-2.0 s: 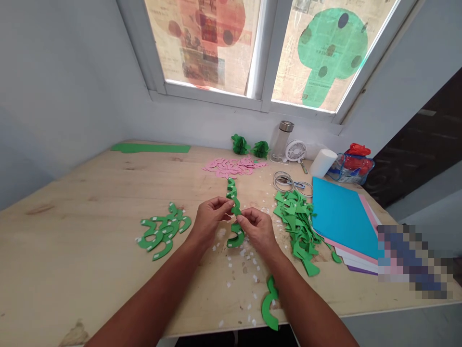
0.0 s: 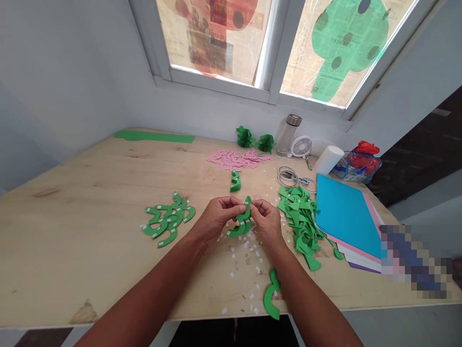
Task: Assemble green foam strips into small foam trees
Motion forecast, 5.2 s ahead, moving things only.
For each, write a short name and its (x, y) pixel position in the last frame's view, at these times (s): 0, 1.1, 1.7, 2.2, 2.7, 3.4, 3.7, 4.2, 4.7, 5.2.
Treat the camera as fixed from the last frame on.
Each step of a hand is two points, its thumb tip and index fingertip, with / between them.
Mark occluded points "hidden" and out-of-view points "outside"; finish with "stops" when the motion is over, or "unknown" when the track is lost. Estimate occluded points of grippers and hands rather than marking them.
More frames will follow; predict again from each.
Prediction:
left hand: (248, 208)/(245, 211) (249, 207)/(247, 209) (249, 206)/(246, 209) (249, 205)/(246, 208) (248, 204)/(245, 207) (248, 204)/(244, 208) (248, 204)/(243, 208) (248, 203)/(244, 207) (247, 204)/(243, 201) (240, 202)/(246, 197)

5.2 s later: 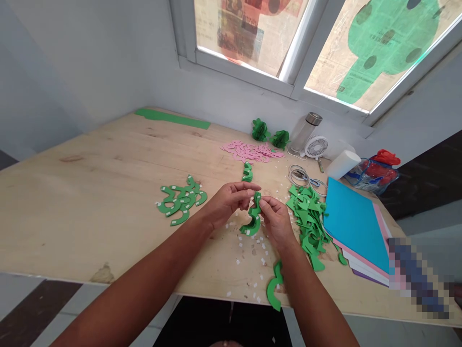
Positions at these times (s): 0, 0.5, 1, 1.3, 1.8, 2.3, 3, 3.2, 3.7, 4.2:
layered green foam tree piece: (254, 214) (254, 220) (255, 221) (256, 221) (255, 220) (255, 220) (260, 213) (260, 213) (265, 209) (262, 204)
left hand: (257, 194)/(262, 190) (258, 203)/(260, 199) (257, 204)/(258, 201) (256, 204)/(258, 200) (257, 197)/(256, 199) (256, 197)/(249, 202) (258, 196)/(259, 198) (259, 197)/(261, 198) (267, 207)/(262, 206) (262, 202)/(257, 200)
right hand: (260, 202)/(253, 203) (257, 206)/(253, 208) (257, 206)/(253, 210) (258, 206)/(254, 207) (256, 204)/(253, 207) (256, 204)/(252, 206) (262, 198)/(259, 202) (262, 199)/(258, 202) (269, 196)/(265, 199) (269, 198)/(263, 195)

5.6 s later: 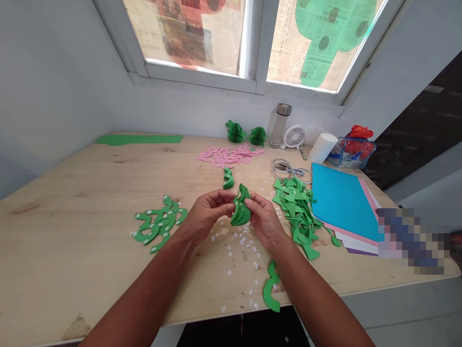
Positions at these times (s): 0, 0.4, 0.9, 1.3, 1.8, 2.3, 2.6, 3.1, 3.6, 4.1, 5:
left hand: (238, 206)/(238, 198) (238, 206)/(237, 199) (239, 207)/(238, 199) (240, 208)/(238, 199) (241, 208)/(239, 200) (240, 208)/(240, 204) (238, 207)/(239, 205) (237, 210)/(241, 207) stops
right hand: (244, 201)/(243, 199) (245, 202)/(243, 200) (244, 201)/(243, 201) (244, 201)/(243, 199) (244, 201)/(242, 199) (242, 202)/(240, 198) (243, 201)/(240, 199) (239, 206)/(239, 201) (242, 208)/(241, 200) stops

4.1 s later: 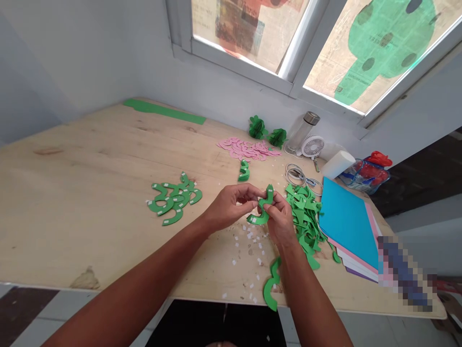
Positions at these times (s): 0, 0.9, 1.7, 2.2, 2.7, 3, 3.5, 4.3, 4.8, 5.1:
layered green foam tree piece: (263, 206) (264, 207) (260, 205) (259, 205) (261, 203) (261, 204) (259, 208) (261, 201) (258, 195) (257, 190)
left hand: (261, 204)/(267, 201) (264, 209)/(265, 204) (262, 204)/(256, 208) (262, 205)/(256, 208) (260, 202)/(254, 204) (258, 203)/(253, 205) (259, 205)/(254, 208) (262, 201)/(256, 203) (261, 198)/(254, 201) (258, 196)/(251, 198)

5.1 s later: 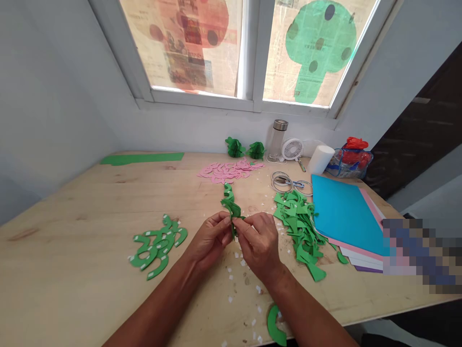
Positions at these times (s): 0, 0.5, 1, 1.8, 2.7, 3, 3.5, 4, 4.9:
right hand: (241, 228)/(232, 221) (240, 230)/(231, 223) (241, 229)/(237, 228) (246, 226)/(243, 230) (246, 227)/(245, 232) (246, 226)/(244, 232) (255, 219)/(252, 222) (247, 219)/(242, 216) (241, 225)/(242, 220)

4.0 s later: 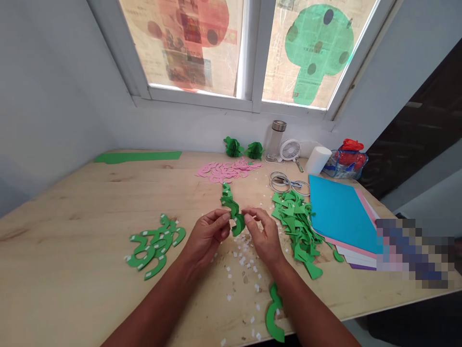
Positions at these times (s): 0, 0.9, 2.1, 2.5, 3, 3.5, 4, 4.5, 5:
layered green foam tree piece: (235, 215) (239, 216) (239, 215) (239, 214) (240, 216) (240, 216) (237, 214) (233, 214) (244, 207)
left hand: (233, 216)/(231, 218) (238, 218)/(235, 220) (239, 219)/(236, 220) (239, 219)/(236, 221) (241, 224)/(239, 214) (240, 220)/(237, 213) (235, 216)/(231, 210) (239, 219)/(235, 220) (247, 230)/(249, 221)
right hand: (246, 219)/(241, 216) (240, 225)/(241, 220) (242, 223)/(241, 222) (241, 224)/(240, 221) (243, 222)/(244, 221) (242, 222)/(244, 221) (239, 224)/(240, 228) (237, 226)/(238, 231) (246, 217)/(247, 223)

